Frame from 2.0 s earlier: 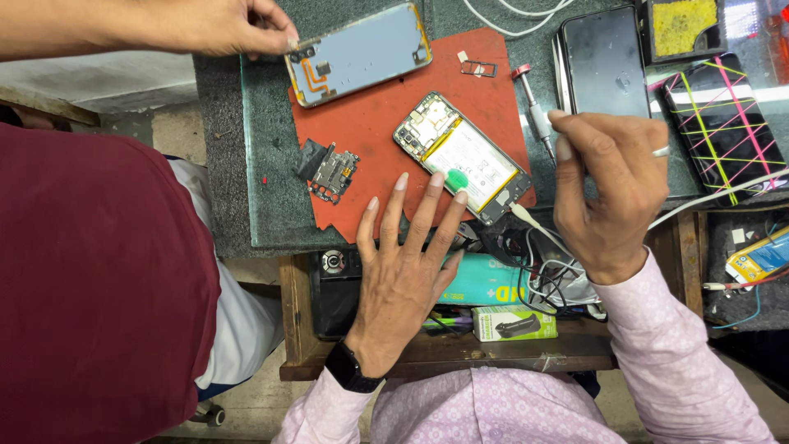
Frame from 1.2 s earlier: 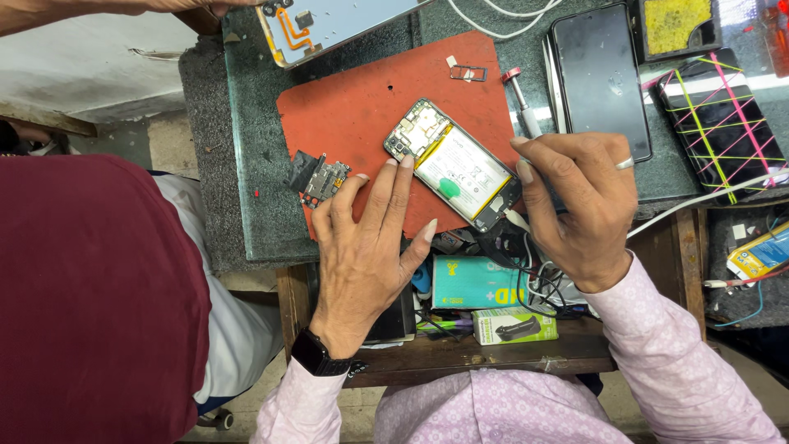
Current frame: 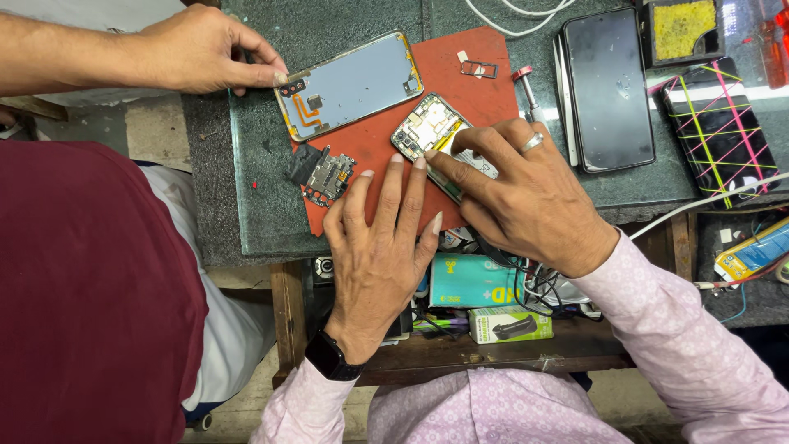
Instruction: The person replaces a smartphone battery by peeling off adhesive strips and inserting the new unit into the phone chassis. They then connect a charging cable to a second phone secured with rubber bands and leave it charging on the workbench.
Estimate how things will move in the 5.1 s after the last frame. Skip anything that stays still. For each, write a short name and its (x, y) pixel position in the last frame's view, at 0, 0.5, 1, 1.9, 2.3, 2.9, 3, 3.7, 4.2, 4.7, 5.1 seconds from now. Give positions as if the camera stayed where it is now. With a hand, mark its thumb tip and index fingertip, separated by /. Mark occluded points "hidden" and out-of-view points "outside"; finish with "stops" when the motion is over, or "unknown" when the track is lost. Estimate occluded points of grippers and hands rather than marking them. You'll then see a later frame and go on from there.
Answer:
left hand: (438, 218)/(415, 163) (434, 216)/(418, 162) (420, 201)/(417, 159) (425, 191)/(426, 159) (416, 197)/(428, 156) (419, 194)/(429, 159) (418, 208)/(426, 162) (419, 214)/(427, 186) (426, 214)/(436, 189) stops
right hand: (467, 197)/(434, 153) (469, 191)/(432, 150) (484, 177)/(453, 144) (498, 228)/(518, 172) (485, 234)/(503, 179) (483, 228)/(500, 183) (481, 228)/(500, 183) (479, 205)/(513, 143) (506, 190)/(605, 78) (653, 173)/outside (715, 147)/outside

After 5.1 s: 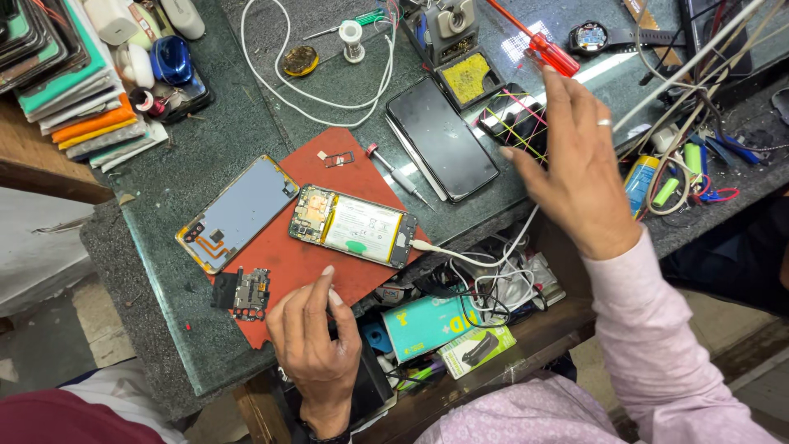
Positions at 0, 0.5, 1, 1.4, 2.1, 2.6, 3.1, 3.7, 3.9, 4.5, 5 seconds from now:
black phone wrapped in pink and yellow rubber bands: (524, 127) (532, 130) (539, 129) (534, 130) (411, 162) (405, 172) (408, 179) (404, 186) (404, 184) (325, 237) (279, 243)
left hand: (330, 292)/(326, 271) (330, 294)/(327, 273) (327, 253)/(314, 250) (352, 219)/(343, 217) (352, 292)/(332, 261) (331, 296)/(293, 275) (267, 315)/(218, 309) (230, 281)/(161, 243) (179, 299)/(104, 268) (286, 252)/(319, 199) (241, 278)/(251, 219)
right hand: (508, 153)/(552, 65) (516, 162)/(558, 79) (519, 164)/(560, 85) (535, 137)/(560, 102) (417, 165)/(419, 122) (408, 173)/(409, 134) (407, 180)/(407, 139) (404, 184)/(401, 144) (404, 181)/(403, 139) (342, 303)/(313, 236) (448, 157)/(440, 134)

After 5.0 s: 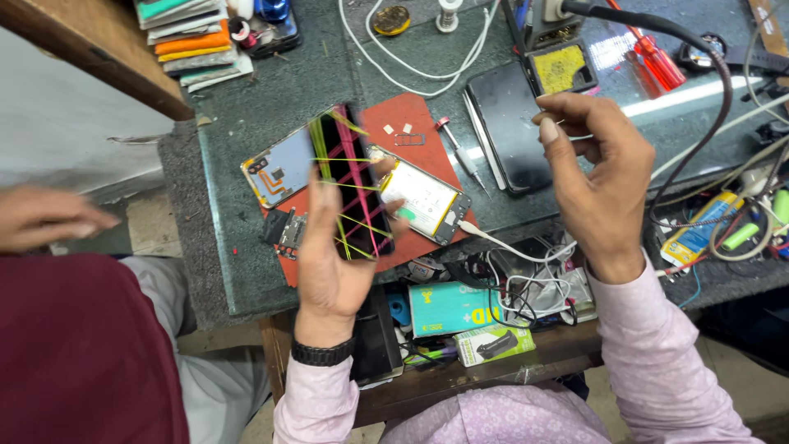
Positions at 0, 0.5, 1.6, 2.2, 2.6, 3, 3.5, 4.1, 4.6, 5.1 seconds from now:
black phone wrapped in pink and yellow rubber bands: (350, 183) (321, 204) (354, 216) (346, 215) (382, 215) (375, 198) (387, 201) (394, 208) (389, 208) (390, 203)
bunch of keys on metal rings with clip: hidden hidden (579, 408) (610, 408) (513, 186) (459, 170) (451, 171) (444, 171) (449, 180) (438, 187)
left hand: (325, 195)/(339, 148) (277, 208)/(330, 155) (346, 216)/(334, 162) (333, 213)/(318, 164) (391, 208)/(392, 183) (417, 212)/(401, 185) (436, 216)/(419, 200) (428, 218)/(423, 203) (421, 210)/(421, 205) (415, 201)/(419, 202)
right hand: (546, 129)/(544, 103) (559, 202)/(547, 191) (593, 427)/(577, 400) (609, 422)/(601, 400) (570, 163)/(566, 155) (508, 146)/(502, 142) (501, 159)/(494, 152) (496, 166)/(488, 159) (500, 166)/(493, 164) (488, 171)/(484, 167)

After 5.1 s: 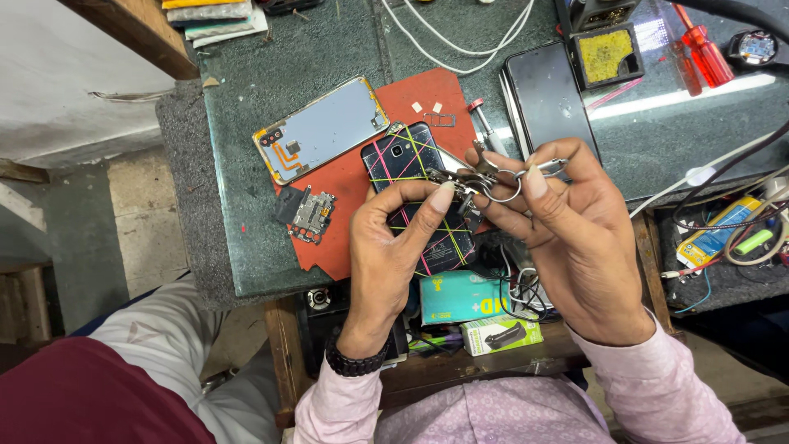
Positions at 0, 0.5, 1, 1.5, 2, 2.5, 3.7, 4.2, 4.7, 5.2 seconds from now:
black phone wrapped in pink and yellow rubber bands: (417, 197) (407, 198) (406, 203) (414, 226) (429, 226) (427, 227) (440, 233) (442, 236) (448, 232) (441, 213)
bunch of keys on metal rings with clip: (475, 185) (473, 188) (471, 224) (474, 245) (495, 243) (511, 244) (520, 242) (515, 230) (512, 225) (542, 208)
left hand: (446, 197)/(447, 197) (445, 204)/(438, 198) (449, 216)/(444, 203) (456, 241)/(449, 224) (473, 240)/(464, 221) (472, 236)/(464, 220) (481, 238)/(476, 224) (471, 228)/(466, 215) (456, 215)/(459, 210) (448, 192)/(452, 170)
right hand: (538, 175)/(532, 168) (543, 167)/(547, 146) (468, 246)/(471, 193) (476, 265)/(488, 206) (511, 249)/(494, 217) (505, 243)/(505, 212) (523, 260)/(509, 214) (488, 238)/(498, 217) (481, 229)/(495, 209) (504, 209)/(507, 190)

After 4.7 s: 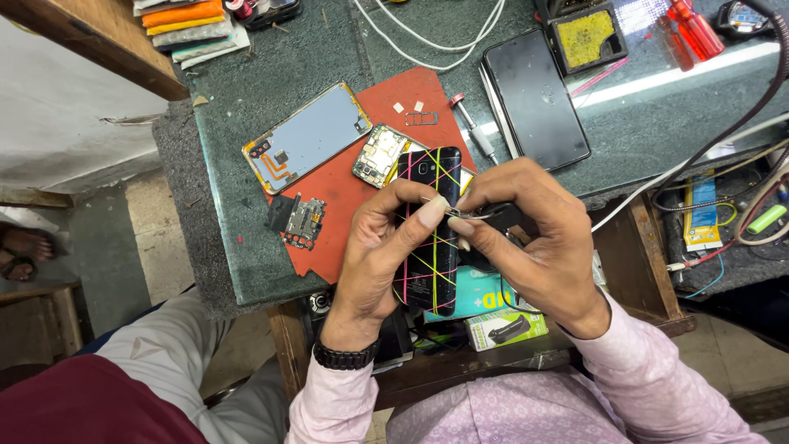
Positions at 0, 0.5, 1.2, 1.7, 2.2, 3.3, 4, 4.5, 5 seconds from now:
black phone wrapped in pink and yellow rubber bands: (427, 231) (419, 212) (371, 196) (386, 213) (387, 214) (390, 207) (392, 208) (386, 199) (379, 196)
bunch of keys on metal rings with clip: (488, 220) (516, 200) (485, 215) (465, 235) (456, 251) (465, 250) (468, 249) (501, 137) (475, 106)
left hand: (433, 213)/(436, 208) (423, 191)/(428, 168) (385, 201)/(322, 144) (389, 205)/(328, 136) (396, 211)/(336, 142) (403, 202)/(338, 141) (413, 207)/(345, 143) (390, 202)/(334, 143) (394, 190)/(317, 142)
right hand: (458, 225)/(469, 204) (479, 204)/(480, 185) (444, 209)/(440, 198) (431, 228)/(419, 213) (446, 226)/(425, 220) (455, 219)/(440, 209) (448, 225)/(451, 214) (466, 88)/(480, 79) (427, 191)/(413, 165)

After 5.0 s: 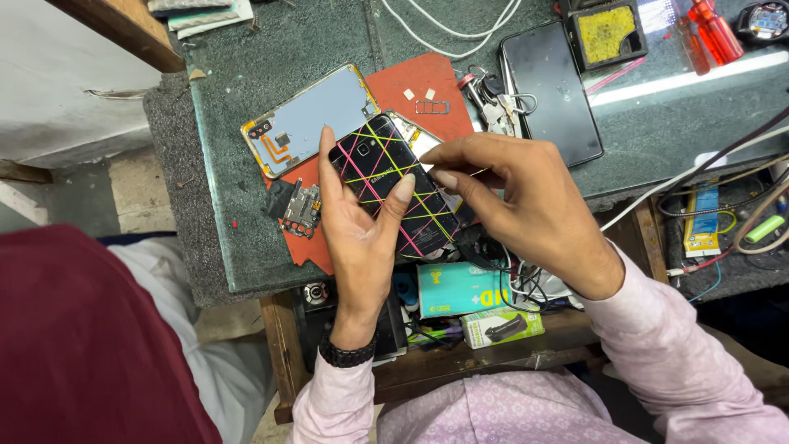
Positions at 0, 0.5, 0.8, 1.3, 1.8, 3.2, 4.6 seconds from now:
black phone wrapped in pink and yellow rubber bands: (393, 186) (390, 181) (392, 180) (367, 171) (441, 188) (374, 180) (384, 182)
small SIM tray of the rubber-banded phone: hidden hidden (428, 161) (449, 152) (450, 149) hidden (416, 175)
small white SIM card: (408, 94) (408, 94) (408, 94) (408, 94) (408, 94) (409, 97) (421, 171)
left hand: (410, 181)/(331, 126) (413, 175)/(342, 111) (410, 176)/(357, 119) (387, 180)/(350, 140) (400, 195)/(372, 130) (392, 189)/(399, 185) (412, 189)/(411, 187)
right hand: (445, 183)/(431, 156) (450, 181)/(432, 150) (443, 175)/(430, 161) (464, 159)/(456, 156) (463, 158)/(452, 154) (413, 98)/(412, 85) (432, 176)/(425, 163)

